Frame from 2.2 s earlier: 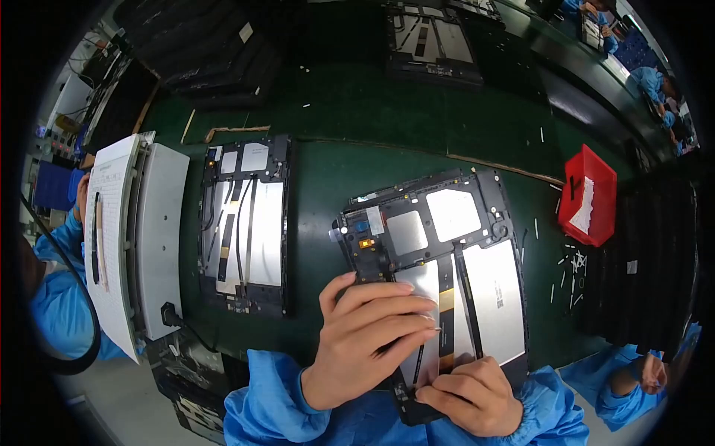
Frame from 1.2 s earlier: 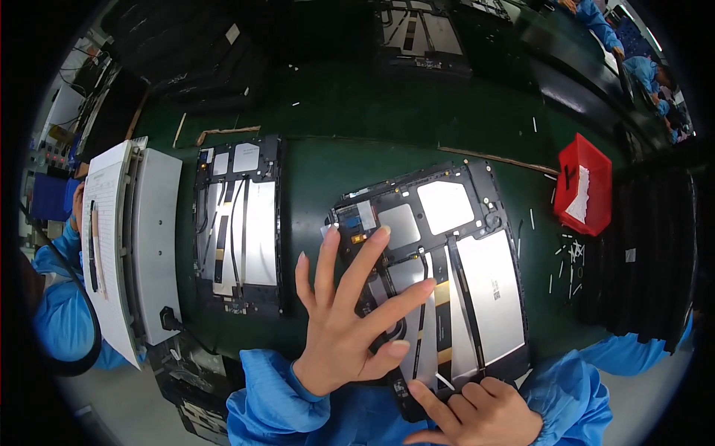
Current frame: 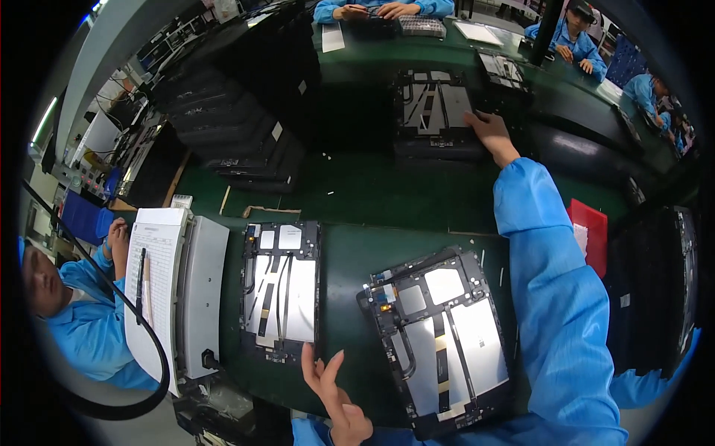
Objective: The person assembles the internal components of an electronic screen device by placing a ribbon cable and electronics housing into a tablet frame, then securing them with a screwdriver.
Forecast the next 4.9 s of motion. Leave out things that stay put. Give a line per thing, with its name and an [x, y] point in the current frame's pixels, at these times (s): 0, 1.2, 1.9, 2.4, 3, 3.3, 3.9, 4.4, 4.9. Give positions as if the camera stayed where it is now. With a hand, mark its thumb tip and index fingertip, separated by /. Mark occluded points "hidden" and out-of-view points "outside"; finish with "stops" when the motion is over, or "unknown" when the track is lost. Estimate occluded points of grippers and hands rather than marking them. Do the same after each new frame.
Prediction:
thin black ribbon cable: hidden [496, 331] [514, 322] hidden hidden hidden [460, 368] [463, 363] [429, 357]
small black pry tool: hidden hidden [519, 353] [538, 427] [500, 427] [481, 425] [444, 419] [439, 404] [437, 413]
left hand: [342, 402]/[335, 352] [426, 445]/[418, 420] outside/[462, 437] [494, 441]/[498, 418] outside/[474, 428] [452, 444]/[454, 441] [408, 441]/[412, 426] outside/[407, 417] [404, 425]/[405, 416]
right hand: [466, 113]/[466, 117] [516, 345]/[526, 341] [517, 360]/[523, 353] [522, 432]/[520, 430] [527, 390]/[522, 381] [474, 441]/[462, 431] [431, 424]/[433, 414] [433, 410]/[439, 402] [428, 415]/[431, 407]

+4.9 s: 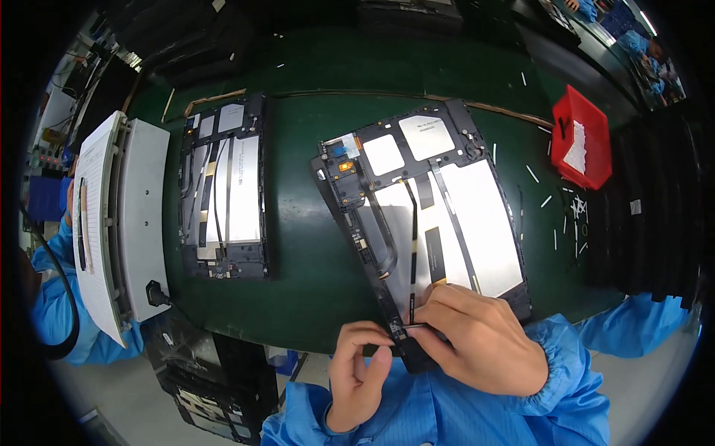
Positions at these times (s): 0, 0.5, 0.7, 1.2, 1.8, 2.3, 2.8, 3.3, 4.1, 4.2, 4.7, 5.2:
thin black ribbon cable: [414, 248] [401, 333] [354, 382] [409, 343] [413, 348] [398, 400] [380, 351] [365, 310] [415, 291] [415, 289] [415, 289] [416, 255]
small black pry tool: [433, 332] [427, 347] [424, 354] [463, 347] [470, 366] [466, 355] [462, 344] [458, 333] hidden hidden hidden hidden
white backing strip: hidden hidden hidden hidden [421, 357] [599, 159] hidden hidden hidden hidden hidden hidden
left hand: [390, 352]/[389, 339] [393, 333]/[380, 325] [384, 345]/[380, 336] [401, 367]/[403, 351] [405, 363]/[410, 348] [409, 369]/[418, 347] [409, 310]/[407, 305] [408, 300]/[402, 289] [415, 275]/[414, 262] [413, 274]/[415, 261] [415, 271]/[414, 259] [417, 341]/[413, 286]
right hand: [421, 335]/[424, 322] [418, 340]/[415, 325] [404, 357]/[404, 338] [431, 350]/[438, 316] [426, 361]/[421, 340] [609, 169]/[612, 157] [514, 295]/[521, 283] [439, 347]/[424, 331] [431, 345]/[416, 332] [431, 344]/[416, 333] [431, 348]/[416, 334] [432, 353]/[419, 337]

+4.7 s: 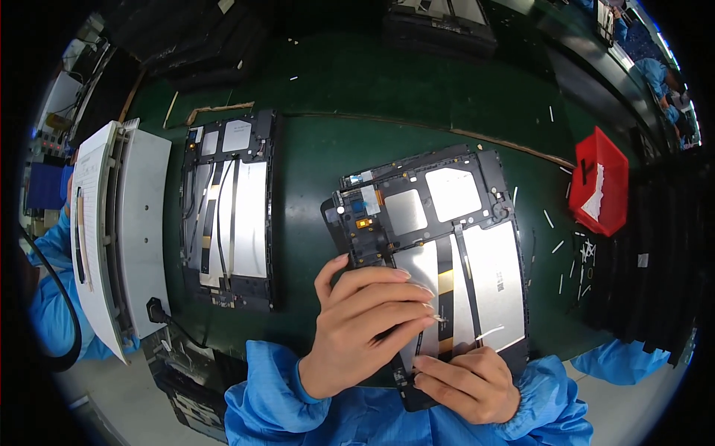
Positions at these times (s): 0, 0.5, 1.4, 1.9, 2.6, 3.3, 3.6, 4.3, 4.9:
black tablet frame with silver panel: [438, 271] [438, 271] [431, 279] outside outside stops
thin black ribbon cable: [421, 337] [425, 300] [414, 303] outside outside hidden hidden hidden hidden
thin black ribbon cable: hidden hidden hidden hidden hidden [565, 258] [566, 274] [495, 352] [456, 392]
small black pry tool: hidden hidden hidden hidden hidden hidden hidden [523, 394] [469, 378]
left hand: [423, 321]/[425, 311] [419, 387]/[421, 335] [402, 377]/[378, 344] outside outside outside [522, 311]/[519, 274] [456, 409]/[463, 400] [428, 417]/[423, 416]
right hand: [430, 388]/[418, 377] [431, 394]/[420, 380] [503, 333]/[517, 303] [562, 301]/[569, 287] [550, 306]/[552, 303] [574, 291]/[579, 285] [568, 302]/[569, 305] [486, 395]/[490, 393] [444, 426]/[445, 415]

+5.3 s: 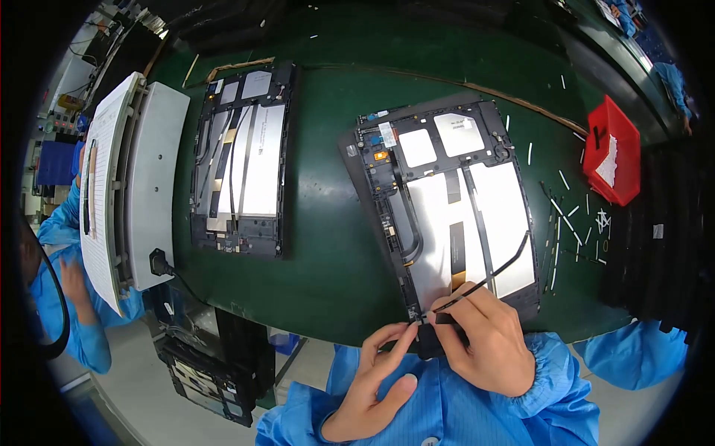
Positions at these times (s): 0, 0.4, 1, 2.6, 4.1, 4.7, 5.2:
thin black ribbon cable: [492, 277] [448, 289] [435, 242] hidden [390, 298] [426, 299] [433, 279]
left hand: [417, 375]/[413, 329] [391, 357]/[406, 332] [406, 331]/[400, 320] [416, 350]/[425, 347] [424, 292]/[419, 288] [428, 290]/[420, 285] [435, 260]/[438, 252]
right hand: [442, 326]/[443, 310] [444, 325]/[445, 308] [440, 325]/[440, 314] [502, 333]/[488, 315] [453, 335]/[442, 315] [450, 334]/[437, 314] [451, 338]/[436, 321]

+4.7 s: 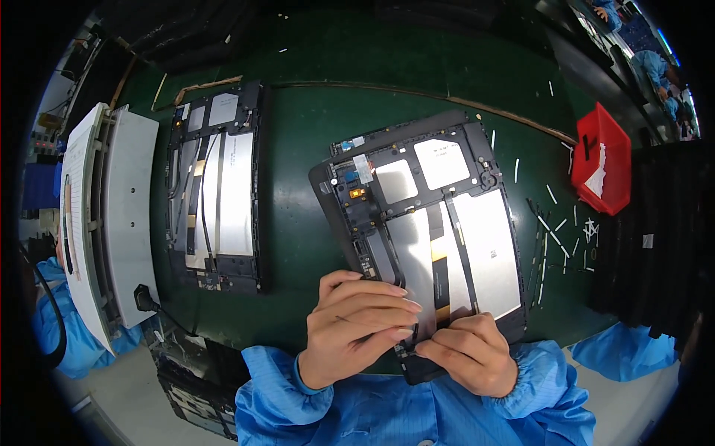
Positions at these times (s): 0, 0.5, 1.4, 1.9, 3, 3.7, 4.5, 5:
black tablet frame with silver panel: [430, 245] [430, 245] [430, 245] [430, 245] outside outside outside hidden
thin black ribbon cable: [411, 331] [418, 311] [415, 280] [428, 268] outside hidden hidden hidden
thin black ribbon cable: hidden hidden hidden hidden hidden [540, 264] [521, 329] [429, 338]
left hand: [413, 328]/[405, 320] [419, 293]/[423, 286] [420, 359]/[416, 299] [422, 287]/[405, 227] [355, 3]/outside [470, 10]/outside [509, 349]/[519, 316] [441, 365]/[442, 340]
right hand: [437, 360]/[423, 344] [439, 363]/[423, 349] [437, 370]/[432, 351] [437, 387]/[445, 359] [563, 268]/[568, 231] [547, 268]/[556, 246] [533, 341]/[532, 336] [452, 381]/[450, 372]

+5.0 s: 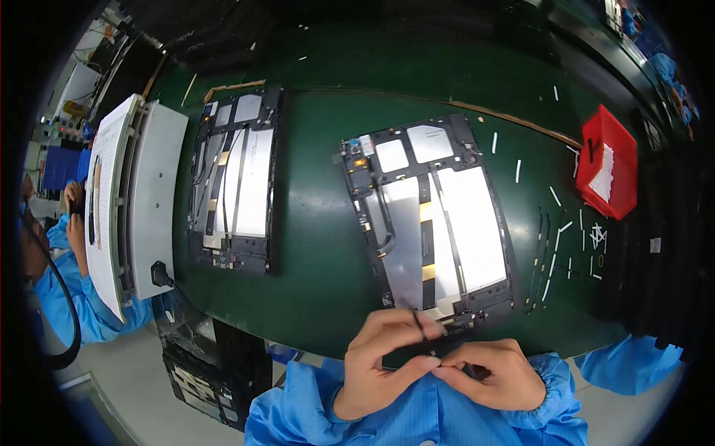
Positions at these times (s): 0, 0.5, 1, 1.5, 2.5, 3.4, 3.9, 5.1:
thin black ribbon cable: [422, 329] [482, 272] [451, 260] [449, 268] [378, 343] [371, 307] [367, 287] [404, 274]
small black pry tool: [474, 371] [471, 310] [422, 308] [418, 315] [413, 323] hidden hidden hidden
white backing strip: hidden hidden hidden hidden [379, 342] [628, 155] hidden hidden
left hand: [432, 357]/[434, 330] [397, 366]/[386, 316] [385, 319]/[375, 302] [381, 313]/[376, 298] [375, 343]/[375, 328] [393, 312]/[391, 308] [394, 283]/[394, 275] [408, 252]/[409, 245]
right hand: [443, 376]/[442, 367] [438, 306]/[443, 303] [418, 313]/[419, 298] [413, 321]/[415, 303] [398, 321]/[406, 303] [632, 192]/[632, 182] [426, 330]/[415, 308] [423, 329]/[411, 312]

